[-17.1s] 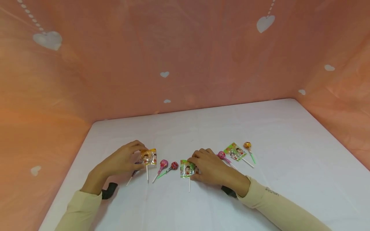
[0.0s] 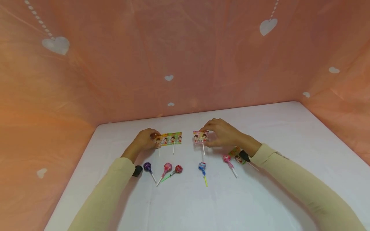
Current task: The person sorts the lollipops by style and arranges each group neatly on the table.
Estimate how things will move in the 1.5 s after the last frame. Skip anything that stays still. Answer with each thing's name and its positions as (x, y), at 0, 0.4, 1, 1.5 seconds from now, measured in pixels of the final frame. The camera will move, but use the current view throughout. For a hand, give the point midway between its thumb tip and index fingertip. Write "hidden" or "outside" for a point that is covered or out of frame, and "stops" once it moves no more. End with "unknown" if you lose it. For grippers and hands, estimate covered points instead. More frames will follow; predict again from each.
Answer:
flat lollipop in pink cartoon wrapper: (201, 137) (197, 138) (191, 135) (193, 137)
right hand: (200, 138) (196, 139) (190, 135) (191, 137)

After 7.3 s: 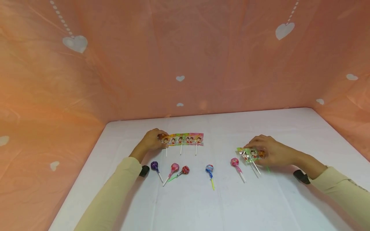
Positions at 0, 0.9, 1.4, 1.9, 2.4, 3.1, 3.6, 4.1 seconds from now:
flat lollipop in green cartoon wrapper: (247, 155) (246, 150) (240, 148) (234, 147) (232, 144) (221, 140) (217, 141) (216, 141)
right hand: (248, 156) (245, 152) (239, 150) (232, 149) (231, 145) (218, 141) (216, 143) (214, 142)

